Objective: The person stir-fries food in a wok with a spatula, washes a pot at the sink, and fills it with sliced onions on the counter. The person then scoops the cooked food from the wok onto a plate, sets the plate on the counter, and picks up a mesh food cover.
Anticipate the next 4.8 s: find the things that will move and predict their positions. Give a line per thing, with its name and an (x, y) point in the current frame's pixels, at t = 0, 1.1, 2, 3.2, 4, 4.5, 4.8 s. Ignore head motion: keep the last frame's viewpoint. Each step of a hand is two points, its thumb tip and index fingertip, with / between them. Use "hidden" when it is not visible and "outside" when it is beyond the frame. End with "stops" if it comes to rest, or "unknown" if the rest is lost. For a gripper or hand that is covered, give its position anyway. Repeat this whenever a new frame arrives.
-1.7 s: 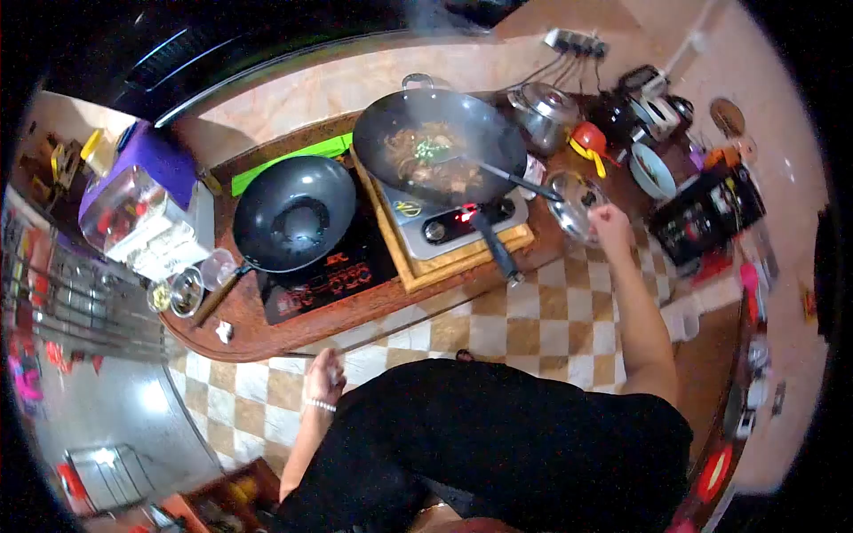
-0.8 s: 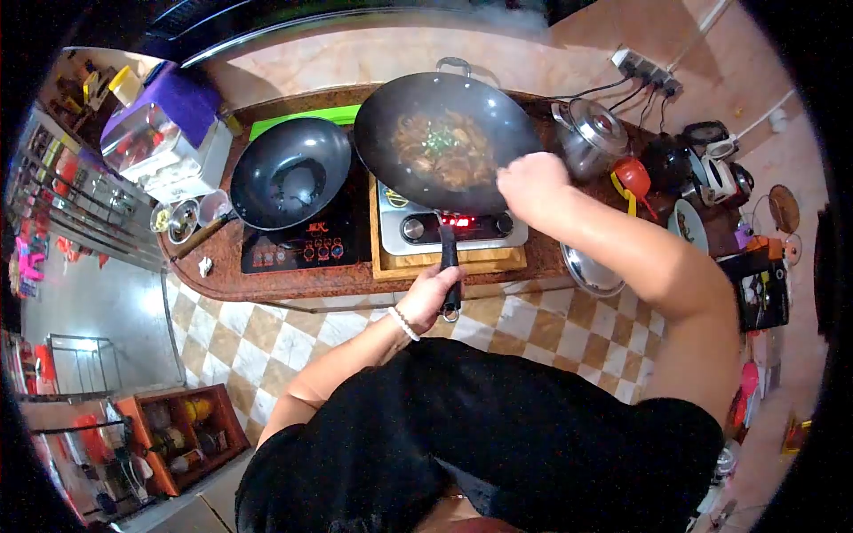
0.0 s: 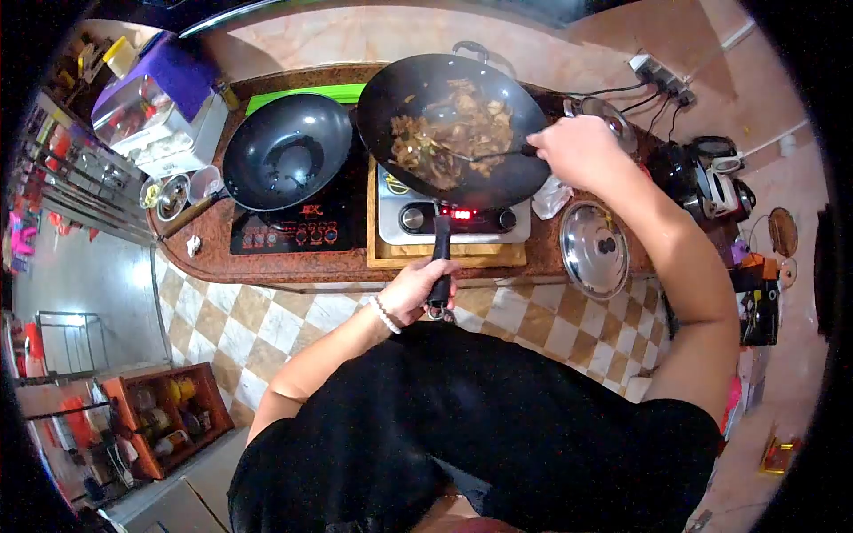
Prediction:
metal spatula with black handle: (504, 155) (528, 133) (517, 78) (511, 111) (515, 116) (510, 120) (558, 151)
right hand: (548, 153)/(542, 147) (564, 132)/(561, 133) (557, 78)/(551, 71) (548, 140)/(536, 119) (553, 141)/(537, 119) (559, 131)/(553, 118) (604, 129)/(590, 117)

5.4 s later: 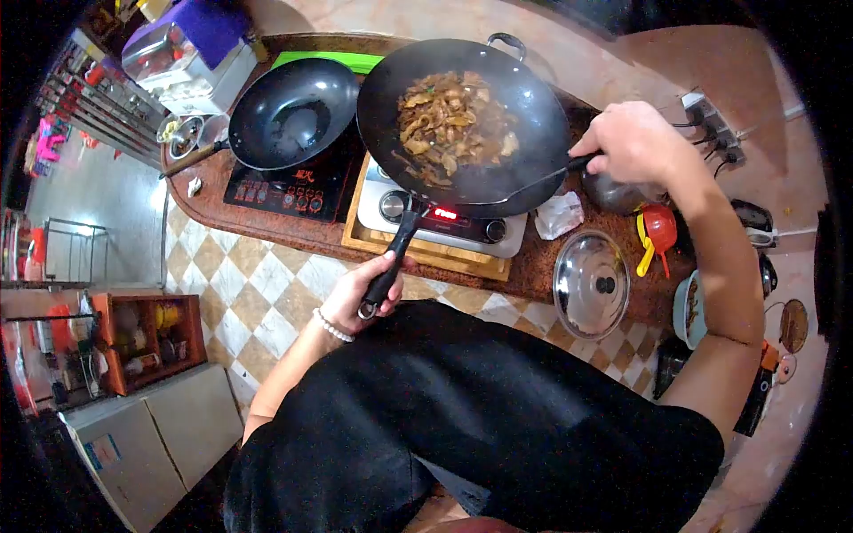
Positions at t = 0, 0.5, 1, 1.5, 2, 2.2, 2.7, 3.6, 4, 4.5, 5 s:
metal spatula with black handle: (540, 180) (473, 167) (507, 86) (500, 174) (491, 118) (527, 161) (505, 112) (566, 163) (522, 118) (527, 89) (495, 55)
right hand: (597, 163)/(581, 147) (528, 162)/(530, 158) (548, 96)/(548, 93) (563, 191)/(546, 182) (525, 138)/(529, 138) (582, 166)/(567, 150) (562, 120)/(557, 112) (625, 155)/(609, 153) (559, 131)/(550, 118) (577, 99)/(578, 86) (550, 48)/(536, 43)

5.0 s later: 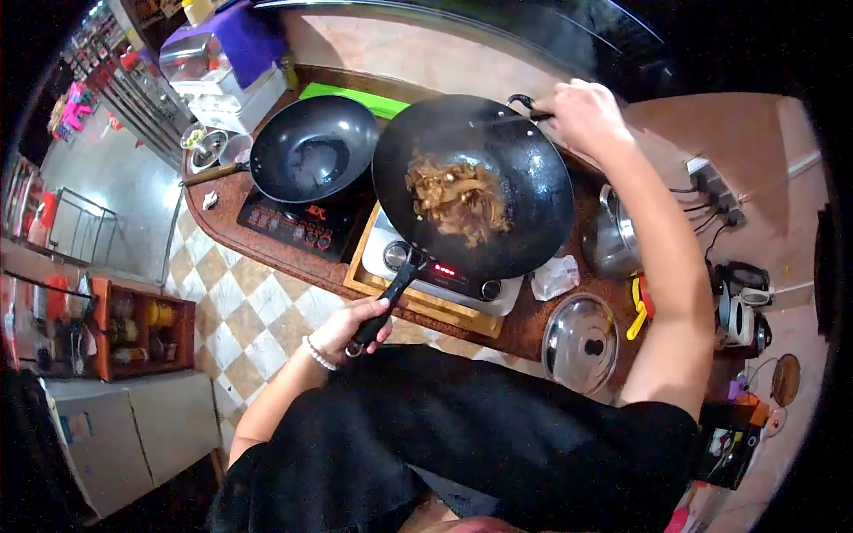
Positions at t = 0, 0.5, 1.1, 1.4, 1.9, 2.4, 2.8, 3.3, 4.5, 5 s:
large black wok with black handle: (472, 187) (467, 185) (469, 194) (468, 193) (460, 191) stops
metal spatula with black handle: (500, 121) (518, 224) (533, 191) (516, 239) (495, 194) (507, 207) (539, 243) (523, 231) (529, 245) (548, 235)
left hand: (385, 300)/(403, 309) (383, 297)/(401, 306) (388, 300)/(402, 320) (381, 297)/(404, 322) (374, 294)/(400, 319) stops
right hand: (552, 117)/(540, 111) (592, 263)/(565, 236) (575, 227)/(563, 204) (570, 277)/(554, 248) (548, 212)/(542, 197) (550, 220)/(548, 213) (595, 244)/(586, 223) (579, 223)/(569, 207) (562, 236)/(566, 230) (593, 223)/(595, 225)

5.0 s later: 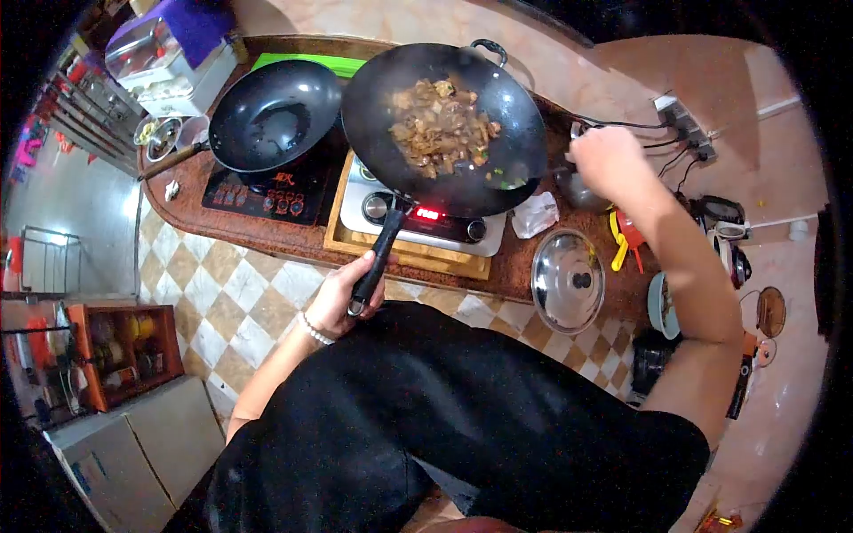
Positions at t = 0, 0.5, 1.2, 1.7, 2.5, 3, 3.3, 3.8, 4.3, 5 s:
metal spatula with black handle: (542, 173) (537, 142) (524, 110) (535, 135) (482, 110) (497, 86) (443, 81) (527, 172) (501, 128) (544, 186)
left hand: (369, 252)/(395, 262) (374, 251)/(396, 261) (400, 273)/(402, 261) (402, 279)/(400, 273) (397, 285)/(397, 278) (401, 278)/(400, 271) stops
right hand: (587, 158)/(588, 161) (583, 134)/(586, 140) (559, 106)/(560, 110) (572, 127)/(572, 129) (523, 125)/(514, 120) (549, 89)/(552, 82) (504, 80)/(485, 73) (603, 223)/(578, 192) (546, 152)/(534, 139) (621, 214)/(598, 195)

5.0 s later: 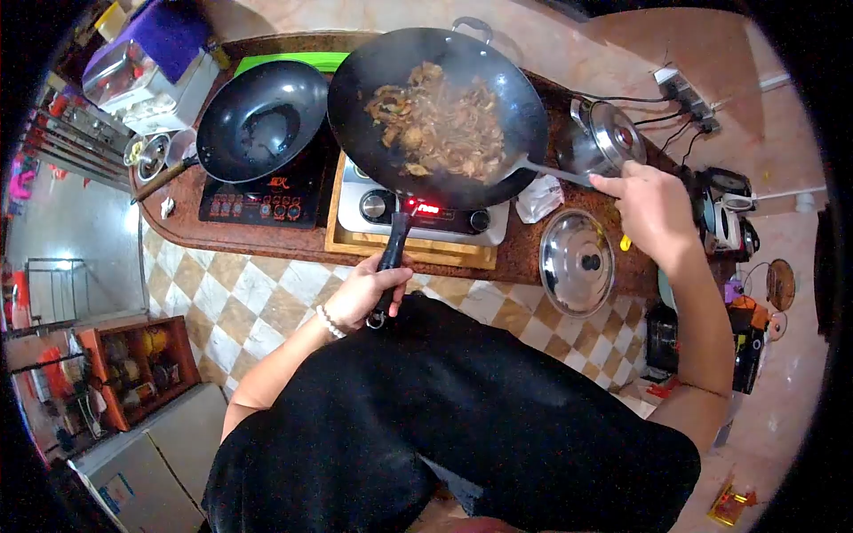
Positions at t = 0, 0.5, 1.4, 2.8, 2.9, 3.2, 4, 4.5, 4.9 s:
metal spatula with black handle: (544, 169) (517, 107) (499, 87) (468, 150) (480, 126) (421, 94) (517, 158) (539, 189) (539, 189)
small crumpled white tissue: hidden hidden hidden hidden hidden hidden hidden (366, 304) (473, 405)
left hand: (409, 268)/(411, 267) (407, 266)/(411, 266) (401, 257)/(405, 268) (400, 256)/(408, 259) (400, 257)/(408, 260) (399, 254)/(407, 260) (367, 237)/(410, 254) (364, 285)/(375, 279) (486, 337)/(495, 349)
right hand: (623, 193)/(599, 175) (553, 118)/(546, 107) (526, 99)/(522, 85) (504, 121)/(496, 124) (497, 113)/(494, 113) (478, 74)/(456, 77) (532, 216)/(528, 201) (484, 245)/(481, 224) (469, 351)/(486, 336)

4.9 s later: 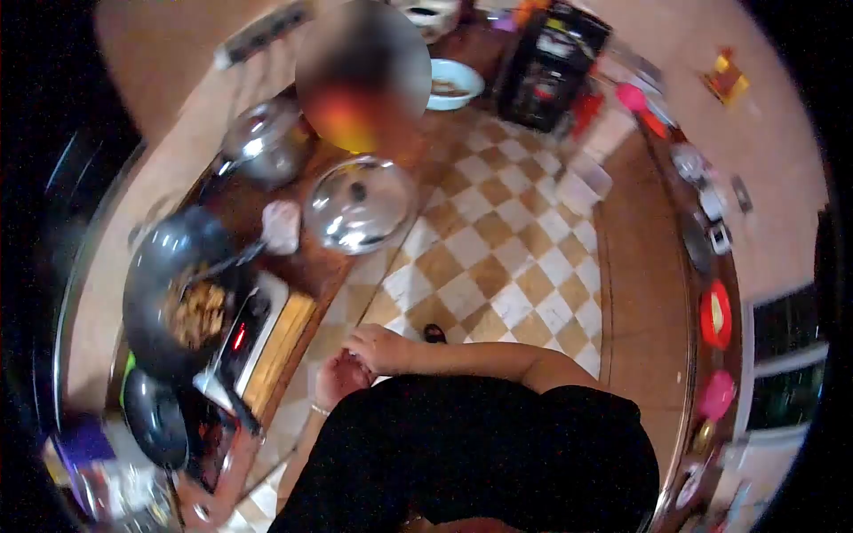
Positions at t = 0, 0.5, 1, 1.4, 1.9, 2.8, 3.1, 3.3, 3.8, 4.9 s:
small golden pan with loop handles: (705, 433) (705, 433) (705, 433) (705, 433) (705, 433) (705, 433) (705, 433) (705, 433) (700, 437) outside
small crumpled white tissue: (422, 373) (555, 303) (628, 253) (627, 239) hidden hidden (662, 210) (680, 247) (708, 339) (639, 486)
left hand: (337, 349)/(352, 345) (568, 244)/(573, 264) (637, 247)/(633, 261) (634, 235)/(634, 244) (648, 216)/(649, 220) (635, 186)/(637, 190) (670, 212)/(669, 215) (687, 252)/(684, 255) (711, 346)/(706, 349) (629, 504)/(623, 505)
right hand: (356, 362)/(346, 344) (572, 251)/(567, 254) (625, 259)/(625, 257) (643, 251)/(646, 246) (610, 355)/(607, 356) (630, 304)/(627, 305) (648, 362)/(644, 362) (675, 429)/(669, 429) (680, 450)/(676, 452) (573, 529)/outside

